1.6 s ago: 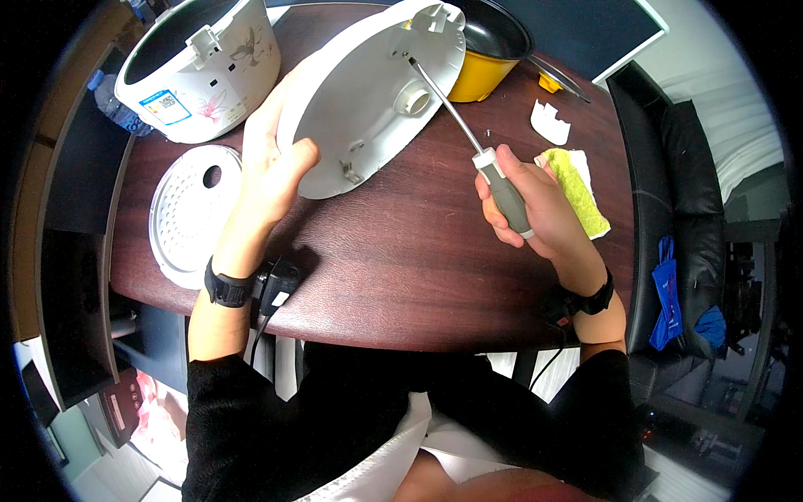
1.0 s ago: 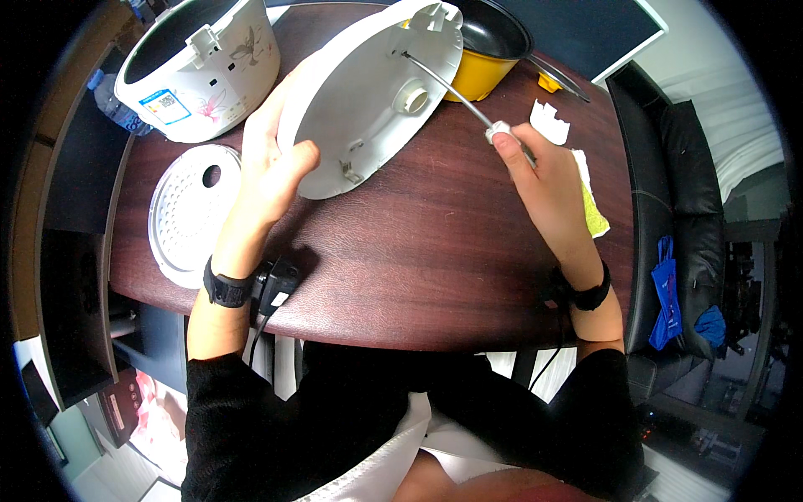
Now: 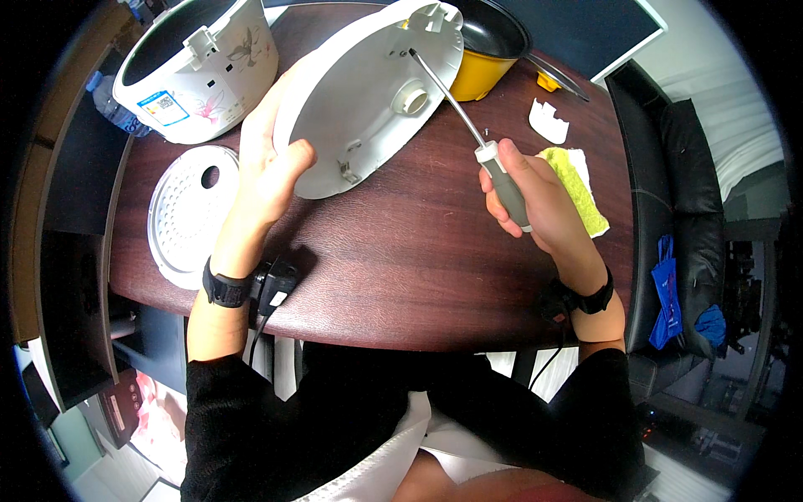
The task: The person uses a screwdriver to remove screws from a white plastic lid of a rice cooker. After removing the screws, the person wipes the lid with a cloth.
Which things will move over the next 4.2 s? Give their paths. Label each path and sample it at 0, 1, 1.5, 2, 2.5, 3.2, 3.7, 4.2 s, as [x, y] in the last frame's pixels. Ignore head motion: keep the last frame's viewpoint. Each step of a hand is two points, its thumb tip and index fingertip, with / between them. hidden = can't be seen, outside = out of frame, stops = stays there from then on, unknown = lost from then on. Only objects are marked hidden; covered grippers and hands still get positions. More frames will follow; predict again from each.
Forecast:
screwdriver with grey and white handle: [486, 151] [498, 146] [482, 151] [513, 121] [524, 174] [449, 226] stops
right hand: [506, 138]/[487, 189] [521, 135]/[501, 179] [503, 137]/[484, 186] [506, 136]/[530, 132] [526, 174]/[539, 201] [408, 85]/[428, 85] [406, 61]/[415, 64] [458, 93]/[474, 99]

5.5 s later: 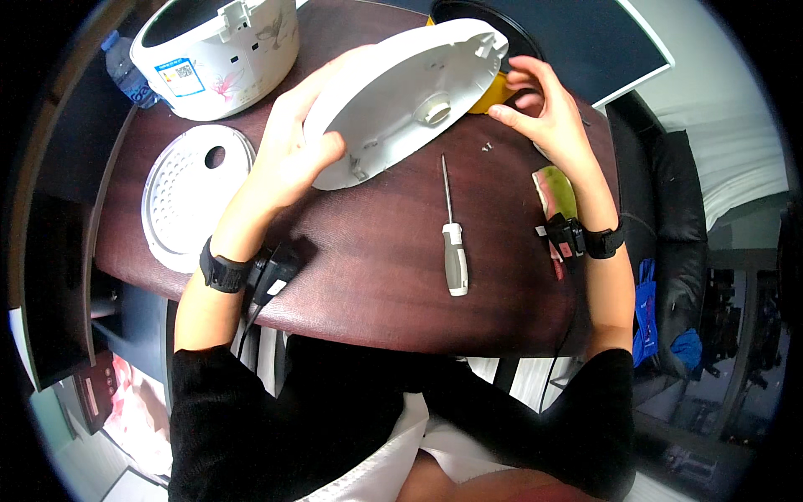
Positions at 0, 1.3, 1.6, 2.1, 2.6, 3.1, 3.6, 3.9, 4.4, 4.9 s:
white plastic rice cooker lid: [401, 103] [410, 126] [410, 126] [420, 69] [403, 80] [389, 64] [368, 80] [359, 78] [369, 84] [393, 94]
screwdriver with grey and white handle: [452, 231] [452, 231] [452, 231] [452, 231] [452, 231] [452, 231] [452, 231] [452, 231] [497, 216] [477, 157]
left hand: [345, 142]/[367, 58] [307, 128]/[346, 79] [322, 121]/[356, 70] [337, 111]/[359, 71] [298, 78]/[324, 68] [314, 93]/[349, 62] [285, 78]/[322, 58] [289, 89]/[315, 61] [309, 116]/[321, 47] [328, 131]/[337, 67]
right hand: [494, 108]/[512, 71] [472, 87]/[462, 63] [484, 69]/[468, 61] [522, 53]/[499, 45] [537, 86]/[505, 71] [461, 114]/[438, 107] [441, 136]/[437, 148] [450, 221]/[490, 229] [488, 230]/[493, 229] [477, 166]/[449, 166]

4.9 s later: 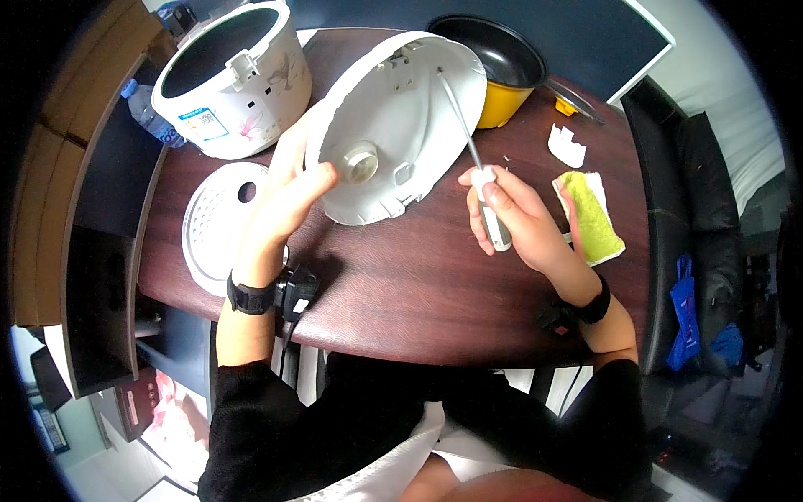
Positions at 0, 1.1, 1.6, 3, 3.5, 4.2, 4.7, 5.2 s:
screwdriver with grey and white handle: [482, 174] [486, 188] [511, 177] [486, 183] [461, 200] [483, 163] [463, 186] [499, 160]
left hand: [338, 168]/[342, 105] [320, 171]/[322, 104] [325, 177]/[330, 108] [343, 178]/[336, 109] [351, 181]/[338, 93] [331, 182]/[335, 90] [331, 170]/[323, 90] [331, 174]/[333, 89]
right hand: [485, 183]/[460, 185] [501, 183]/[459, 193] [513, 180]/[497, 179] [495, 175]/[462, 195] [478, 189]/[435, 215] [468, 172]/[476, 161] [473, 173]/[442, 202] [484, 169]/[493, 155]

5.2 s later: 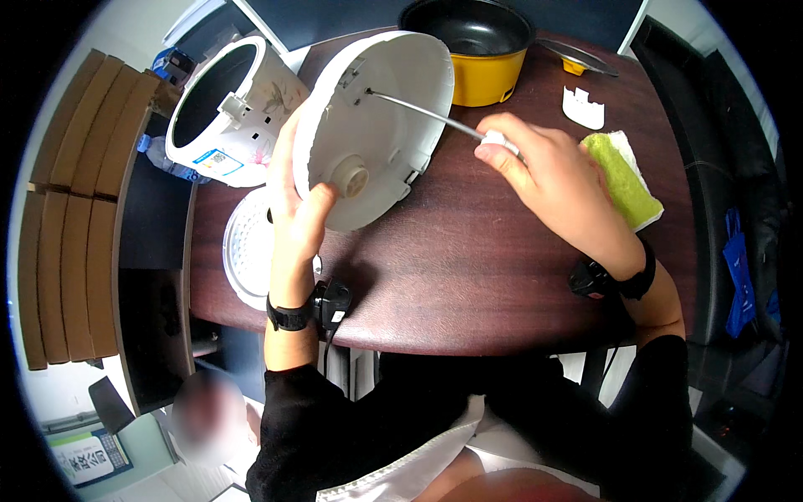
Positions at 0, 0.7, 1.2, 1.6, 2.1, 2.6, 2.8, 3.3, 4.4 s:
screwdriver with grey and white handle: [489, 141] [465, 170] [480, 154] [462, 182] [485, 156] [466, 175] [474, 165] [499, 134] [482, 156]
left hand: [329, 188]/[317, 108] [333, 193]/[317, 110] [330, 191]/[315, 108] [331, 191]/[314, 110] [332, 194]/[317, 111] [322, 197]/[311, 118] [321, 204]/[304, 122] [321, 206]/[303, 120] [320, 189]/[313, 105]
right hand: [480, 152]/[490, 134] [469, 166]/[459, 186] [484, 149]/[476, 169] [466, 168]/[446, 206] [477, 164]/[483, 168] [461, 182]/[464, 200] [460, 183]/[478, 174] [487, 152]/[497, 122] [469, 174]/[488, 161]

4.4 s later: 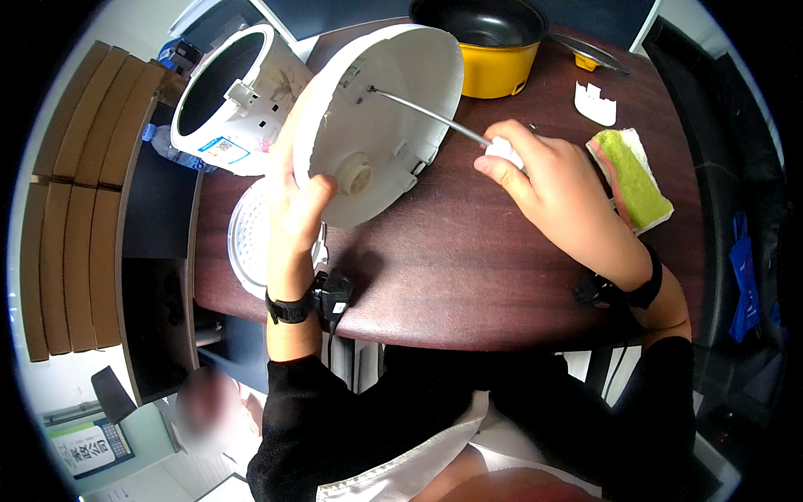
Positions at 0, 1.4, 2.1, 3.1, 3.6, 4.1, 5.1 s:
screwdriver with grey and white handle: [494, 147] [482, 182] [506, 143] [475, 177] [515, 126] [473, 181] [497, 149]
right hand: [480, 165]/[500, 152] [486, 165]/[472, 210] [491, 162]/[515, 143] [477, 169]/[472, 208] [496, 150]/[523, 131] [469, 177]/[465, 211] [478, 166]/[503, 155]

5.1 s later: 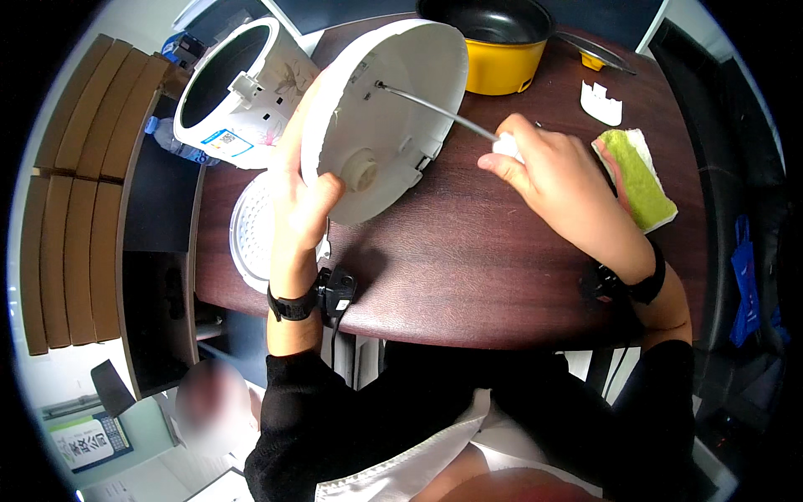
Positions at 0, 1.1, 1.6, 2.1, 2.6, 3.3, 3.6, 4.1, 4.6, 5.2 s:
white plastic rice cooker lid: [383, 119] [382, 119] [383, 120] [381, 117] [383, 117] [377, 116] [381, 117] [388, 117] [376, 117] [358, 121]
screwdriver with grey and white handle: [502, 144] [505, 140] [494, 155] [502, 165] [480, 176] [512, 152] [486, 167] [531, 113] [537, 192] [499, 209]
right hand: [483, 162]/[508, 151] [488, 160]/[506, 151] [473, 171]/[495, 162] [488, 171]/[499, 193] [478, 170]/[469, 202] [504, 158]/[513, 170] [482, 164]/[480, 198] [517, 133]/[537, 102] [527, 196]/[546, 189] [388, 93]/[405, 88]

